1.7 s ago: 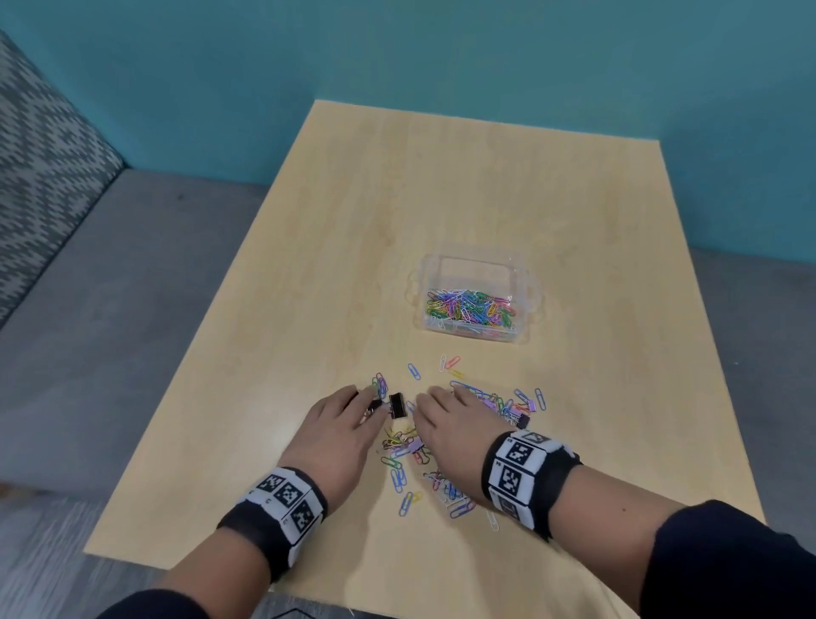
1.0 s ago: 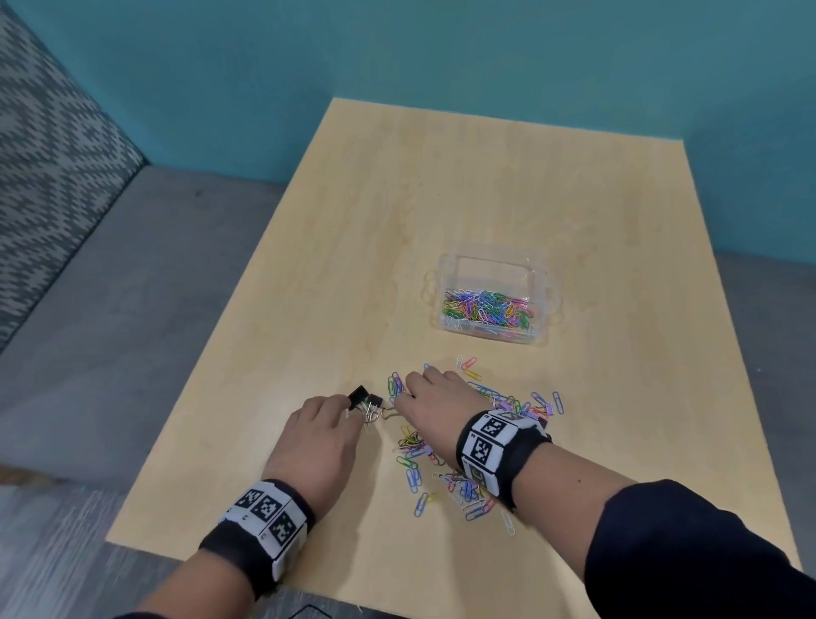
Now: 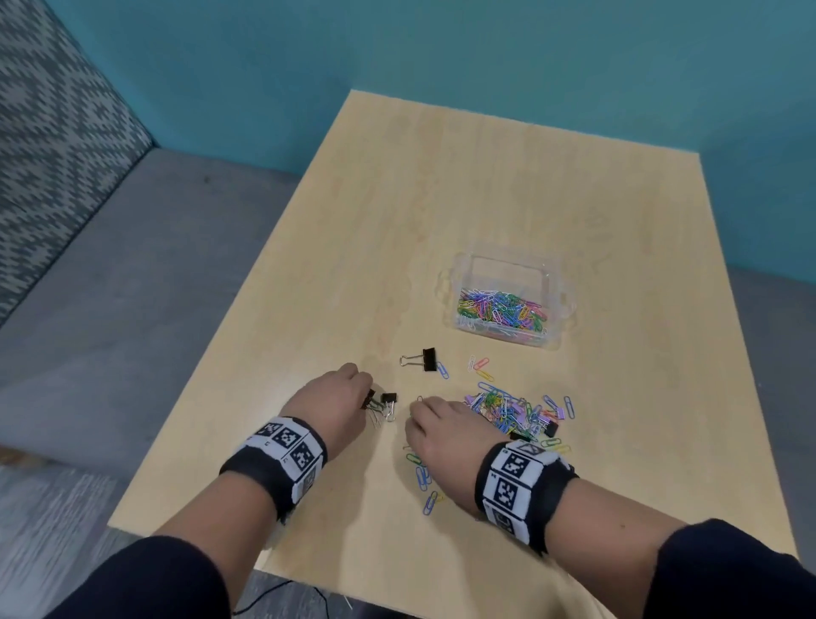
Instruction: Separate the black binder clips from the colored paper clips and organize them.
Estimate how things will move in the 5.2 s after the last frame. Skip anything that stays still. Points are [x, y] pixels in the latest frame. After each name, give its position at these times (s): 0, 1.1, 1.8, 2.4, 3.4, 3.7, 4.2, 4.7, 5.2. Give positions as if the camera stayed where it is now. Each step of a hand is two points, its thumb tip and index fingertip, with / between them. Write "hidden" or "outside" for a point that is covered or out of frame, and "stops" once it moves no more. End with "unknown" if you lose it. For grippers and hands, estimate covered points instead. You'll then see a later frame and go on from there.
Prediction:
large black binder clip: [369, 398] [362, 374] stops
small black binder clip: [389, 400] [396, 386] [378, 376] stops
small black binder clip: [450, 446] [450, 446] [450, 446] [450, 446] [450, 446] [427, 446] [402, 427] stops
small black binder clip: hidden hidden hidden hidden [532, 457] [507, 435] [500, 433] [508, 437] [517, 440]
bunch of colored paper clips: [497, 421] [480, 435] [470, 461] [474, 457] [487, 456] [484, 436] [475, 436] [475, 442] [491, 437]
left hand: [354, 403]/[360, 396] [404, 457]/[410, 422] [385, 473]/[411, 432] [398, 482]/[430, 437] [462, 578]/[479, 522] [475, 532]/[477, 470] [452, 472]/[459, 458] [447, 455]/[446, 457] [462, 441]/[458, 437]
right hand: [444, 455]/[419, 419] [452, 434]/[439, 400] [471, 391]/[480, 363] [510, 430]/[492, 396] [529, 535]/[530, 479] [499, 500]/[489, 432] [520, 480]/[493, 453] [526, 471]/[517, 470] [535, 445]/[536, 442]

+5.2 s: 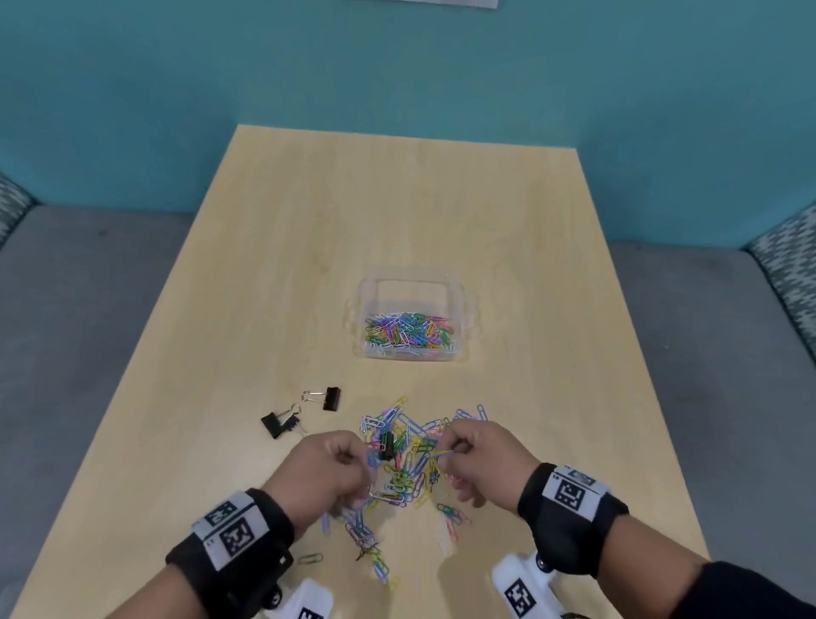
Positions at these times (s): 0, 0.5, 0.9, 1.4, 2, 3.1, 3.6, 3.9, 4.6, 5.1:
small purple binder clip: hidden hidden hidden hidden hidden [410, 312] hidden hidden hidden [439, 298]
bunch of colored paper clips: [408, 462] [412, 325] [399, 469] stops
left hand: [366, 480]/[365, 476] [393, 315]/[394, 308] [322, 508]/[341, 499] [376, 324]/[385, 321] [400, 326]/[410, 326] [404, 310]/[406, 309] [398, 293]/[401, 296] [403, 281]/[401, 281] [424, 323]/[418, 319] [393, 280]/[390, 285]
right hand: [446, 464]/[444, 462] [436, 309]/[435, 309] [511, 487]/[493, 476] [502, 507]/[502, 512] [513, 508]/[505, 496] [518, 503]/[508, 493] [519, 504]/[510, 495] [519, 503]/[510, 494] [524, 496]/[514, 488] [522, 492]/[516, 488]

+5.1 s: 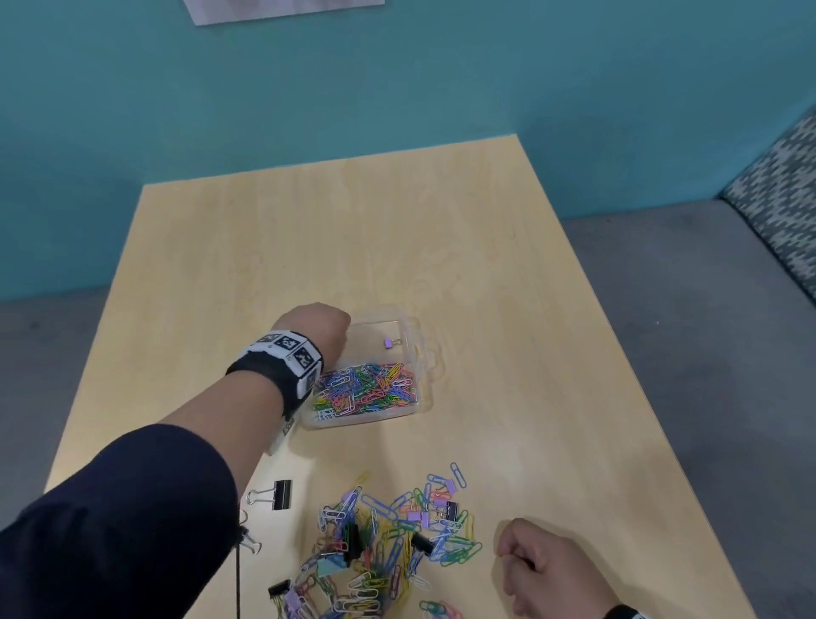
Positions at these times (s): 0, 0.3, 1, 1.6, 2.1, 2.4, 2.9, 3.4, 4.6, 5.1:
bunch of colored paper clips: [376, 551] [376, 551] [376, 551] [376, 551] [376, 551] [372, 558] [377, 567] [374, 547] [385, 583] [384, 592]
left hand: [332, 335]/[330, 340] [333, 337]/[326, 346] [334, 340]/[335, 337] outside outside outside outside outside/[348, 591] outside outside
right hand: [515, 569]/[506, 570] [512, 565]/[503, 563] [486, 542]/[469, 524] outside/[459, 577] outside/[441, 596] outside/[437, 602] outside outside/[356, 577] outside [413, 606]/[418, 616]

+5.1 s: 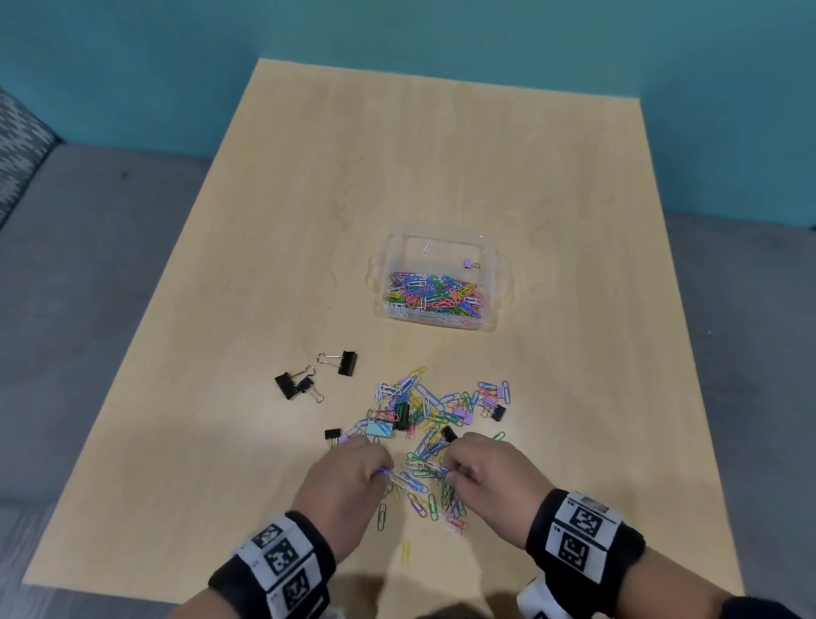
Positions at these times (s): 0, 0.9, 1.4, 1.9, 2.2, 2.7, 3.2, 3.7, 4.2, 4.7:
bunch of colored paper clips: [417, 466] [416, 439] [416, 439] [416, 439] [416, 439] [416, 439] [416, 439] [416, 439] [416, 464] [422, 445]
left hand: [378, 477]/[389, 481] [381, 323]/[388, 314] [364, 581]/[368, 520] [422, 310]/[417, 299] [428, 248]/[426, 257] [434, 259]/[435, 255] [441, 244]/[434, 251] [367, 498]/[372, 478] [408, 524]/[400, 456] [391, 498]/[404, 490]
right hand: [453, 474]/[455, 482] [494, 343]/[484, 338] [481, 530]/[466, 480] [546, 491]/[543, 492] [546, 502]/[544, 486] [546, 561]/[548, 492] [550, 501]/[548, 477] [501, 552]/[485, 524] [423, 508]/[425, 460] [465, 508]/[444, 494]

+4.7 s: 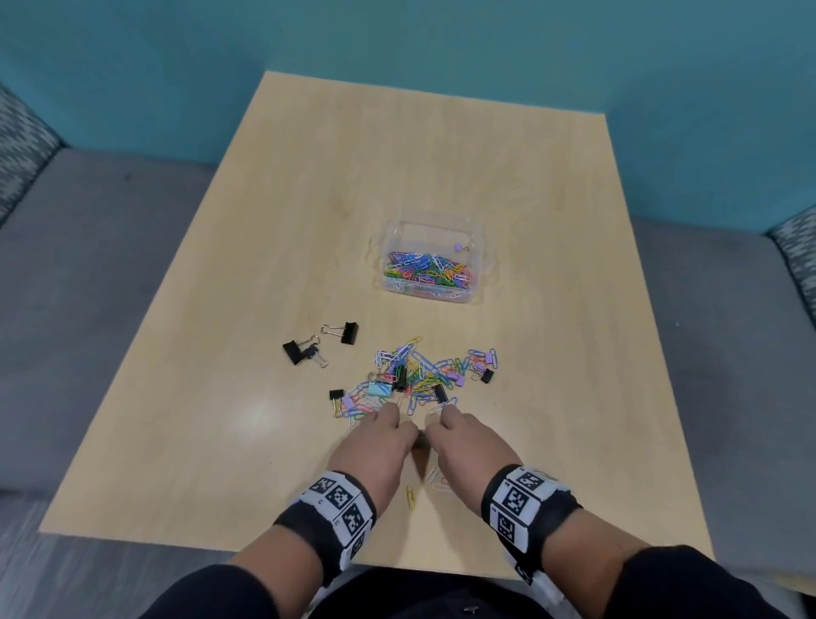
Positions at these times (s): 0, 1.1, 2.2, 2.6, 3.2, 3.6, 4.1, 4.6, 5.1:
small black binder clip: [337, 394] [337, 394] [337, 394] [344, 407] [310, 394] stops
bunch of colored paper clips: [418, 408] [436, 262] [415, 409] [408, 447] [416, 375] stops
left hand: [391, 451]/[403, 443] [412, 251]/[402, 256] [352, 475]/[355, 447] [371, 475]/[375, 440] [339, 459]/[339, 444] [347, 452]/[352, 429] [332, 421]/[342, 423] [335, 452]/[354, 417] [339, 456]/[357, 442]
right hand: [459, 457]/[439, 445] [466, 256]/[464, 251] [483, 484]/[463, 445] [452, 479]/[429, 448] [395, 476]/[377, 446] [393, 472]/[378, 438] [392, 455]/[371, 412] [408, 439]/[394, 421] [466, 489]/[446, 479]

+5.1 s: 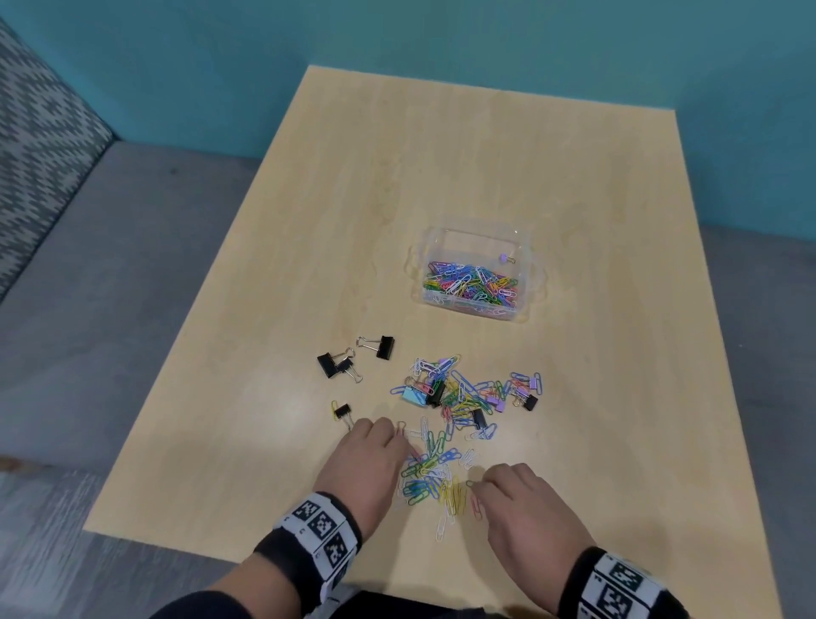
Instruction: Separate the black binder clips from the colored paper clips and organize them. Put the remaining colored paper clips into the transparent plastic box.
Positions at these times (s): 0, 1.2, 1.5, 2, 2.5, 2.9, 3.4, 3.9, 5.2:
small purple binder clip: hidden [387, 414] [391, 437] [386, 418] [377, 407] stops
bunch of colored paper clips: [433, 470] [418, 479] [431, 479] [431, 479] [434, 476] [438, 459] [446, 454] [485, 262] [455, 420]
left hand: [371, 477]/[389, 466] [379, 459]/[391, 456] [377, 443]/[386, 429] [383, 428]/[384, 424] [428, 509]/[430, 439] [411, 487]/[423, 475] [415, 449]/[425, 449] [460, 261]/[468, 256] [418, 480]/[442, 461]
right hand: [504, 530]/[482, 515] [441, 492]/[420, 446] [465, 493]/[441, 473] [496, 510]/[477, 489] [442, 503]/[442, 437] [473, 486]/[454, 469] [474, 458]/[473, 464] [504, 269]/[503, 267] [471, 410]/[464, 404]

